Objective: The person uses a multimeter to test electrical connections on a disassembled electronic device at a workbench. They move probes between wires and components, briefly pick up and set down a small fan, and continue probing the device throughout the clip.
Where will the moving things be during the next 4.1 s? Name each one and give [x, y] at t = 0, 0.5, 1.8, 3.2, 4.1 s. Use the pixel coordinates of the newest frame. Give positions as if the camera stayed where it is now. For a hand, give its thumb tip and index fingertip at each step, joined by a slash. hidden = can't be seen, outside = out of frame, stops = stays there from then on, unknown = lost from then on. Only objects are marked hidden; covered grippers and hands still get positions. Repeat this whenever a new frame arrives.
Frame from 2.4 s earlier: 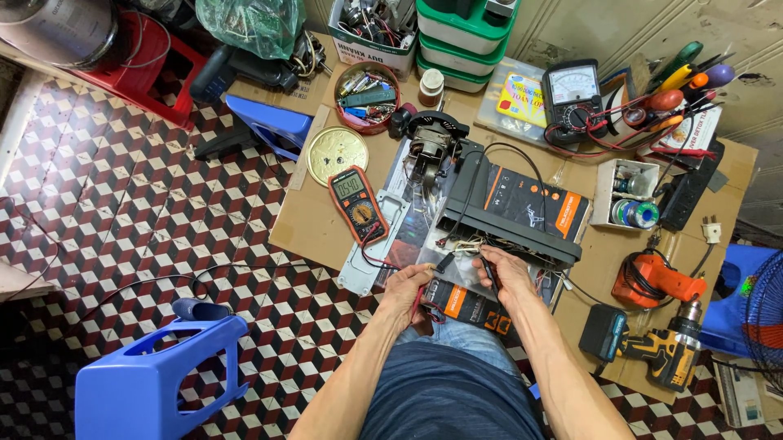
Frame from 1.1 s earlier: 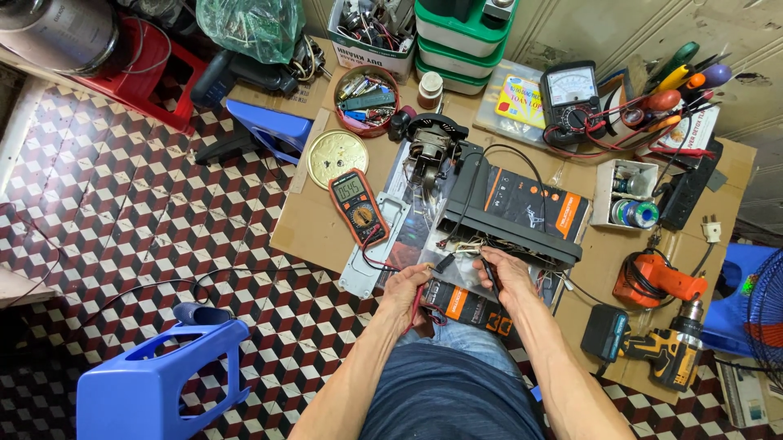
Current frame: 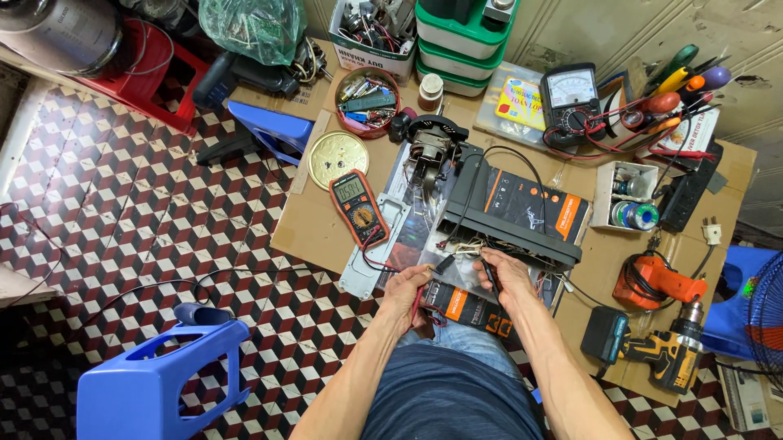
red multimeter probe: [420, 293] [421, 293] [472, 331] [523, 310] [499, 305]
black multimeter probe: [491, 274] [495, 279] [555, 327] [546, 331] [515, 322]
left hand: [427, 272]/[430, 267] [426, 271]/[429, 264] [477, 281]/[477, 287] [477, 273]/[477, 274] [482, 278]/[479, 275]
right hand: [486, 253]/[480, 249] [495, 261]/[487, 255] [540, 304]/[526, 305] [532, 338]/[530, 340] [504, 329]/[506, 332]

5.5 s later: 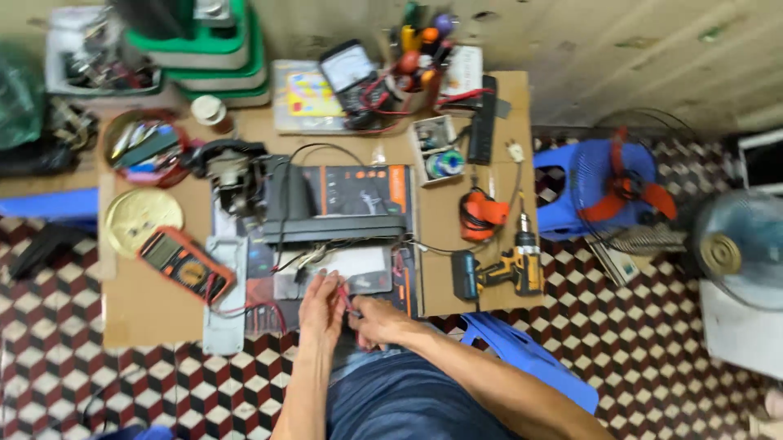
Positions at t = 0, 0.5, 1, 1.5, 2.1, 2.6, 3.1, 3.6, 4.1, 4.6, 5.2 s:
red multimeter probe: [345, 299] [345, 292] [338, 291] [336, 306] [334, 310] [335, 307] [334, 308] [334, 308] [326, 312] stops
black multimeter probe: [354, 313] hidden hidden hidden [344, 275] stops
left hand: [332, 281]/[326, 269] [344, 266]/[340, 256] [343, 266]/[339, 257] [336, 274]/[332, 263] [335, 293]/[330, 286] [334, 293]/[329, 285] [334, 291]/[328, 285] [336, 292]/[330, 286] [331, 291]/[323, 286] stops
right hand: [351, 320]/[355, 317] [403, 302]/[415, 301] [425, 293]/[421, 282] [367, 275]/[359, 268] [331, 260]/[326, 260] [324, 260]/[322, 258] [324, 258]/[320, 258] [326, 257]/[323, 256] [328, 260]/[324, 261] stops

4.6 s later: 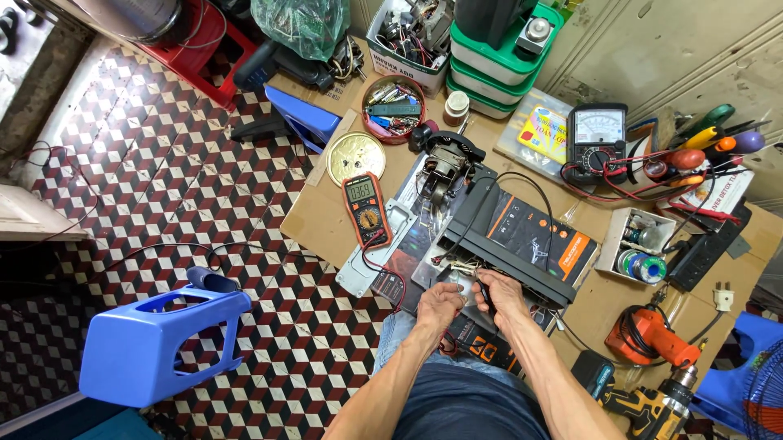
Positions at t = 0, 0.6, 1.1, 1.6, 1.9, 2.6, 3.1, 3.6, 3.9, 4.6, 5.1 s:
red multimeter probe: [450, 310] [450, 312] [453, 308] [456, 308] [459, 306] [465, 313] [487, 301] [495, 293] stops
black multimeter probe: [486, 295] [488, 295] [485, 294] [485, 294] [486, 294] [484, 310] [493, 315] [499, 306] [504, 301] stops
left hand: [466, 300]/[461, 290] [465, 301]/[461, 291] [466, 301]/[462, 290] [468, 302]/[465, 290] [467, 302]/[465, 289] [472, 293]/[467, 283] [369, 226]/[368, 229] [372, 213]/[365, 222] [373, 216]/[376, 227] [369, 214]/[381, 222] [365, 215]/[380, 222]
right hand: [483, 275]/[476, 271] [483, 275]/[476, 273] [483, 276]/[476, 272] [483, 278]/[475, 274] [482, 278]/[475, 274] [471, 307]/[472, 303] [482, 320]/[472, 317] [488, 310]/[478, 307] [491, 306]/[482, 303] stops

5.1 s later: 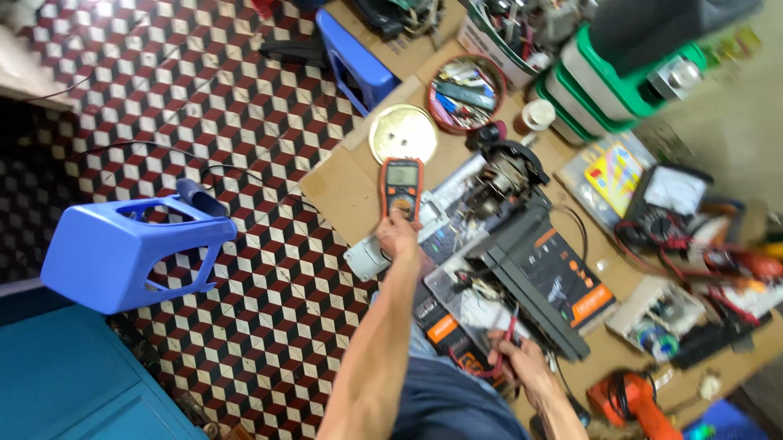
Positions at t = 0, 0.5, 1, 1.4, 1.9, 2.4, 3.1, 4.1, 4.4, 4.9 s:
red multimeter probe: [510, 330] [509, 368] [499, 359] [491, 340] [483, 337] [468, 338] stops
black multimeter probe: [514, 343] [516, 379] [506, 372] [494, 355] [490, 350] [495, 340] [501, 328] [498, 322] stops
left hand: [393, 207]/[405, 218] [479, 321]/[477, 322] [487, 301]/[485, 302] [486, 303]/[483, 304] [489, 315]/[484, 301] [478, 319]/[472, 303] stops
right hand: [499, 343]/[489, 336] [495, 377]/[490, 370] [488, 367]/[481, 375] [477, 353]/[471, 360] [475, 346]/[470, 349] [512, 329]/[519, 308] [507, 311]/[500, 298] [499, 305]/[494, 294] stops

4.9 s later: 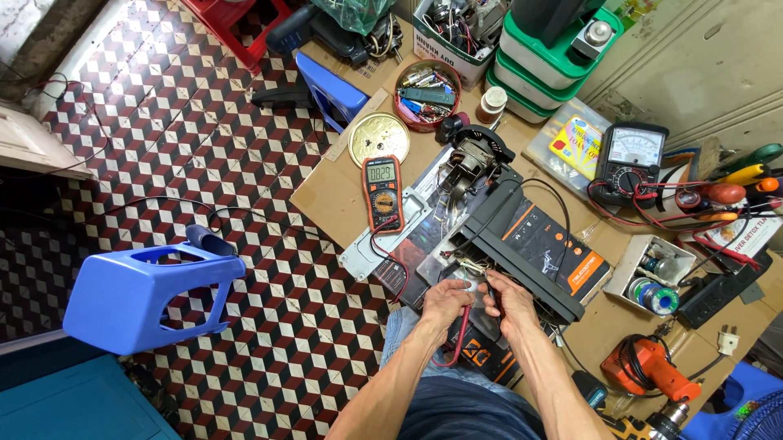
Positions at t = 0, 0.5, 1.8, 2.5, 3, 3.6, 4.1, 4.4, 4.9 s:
red multimeter probe: [466, 312] [470, 312] [512, 286] [489, 284] stops
black multimeter probe: [493, 293] [496, 298] [517, 293] [490, 292] stops
black wire connector: [448, 270] [448, 270] [466, 283] [449, 270] [451, 275] [450, 265] [460, 263] [466, 264] hidden
left hand: [474, 297]/[466, 286] [474, 295]/[468, 285] [476, 285]/[471, 270] [453, 279]/[462, 265] [455, 284]/[465, 267] [464, 278]/[460, 272] [467, 273]/[464, 265] [475, 270]/[475, 262] [472, 269]/[468, 267]
right hand: [492, 278]/[487, 271] [492, 281]/[485, 276] [495, 290]/[491, 284] [475, 284]/[469, 283] [478, 287]/[473, 282] [476, 279]/[473, 276] [480, 271]/[478, 277] stops

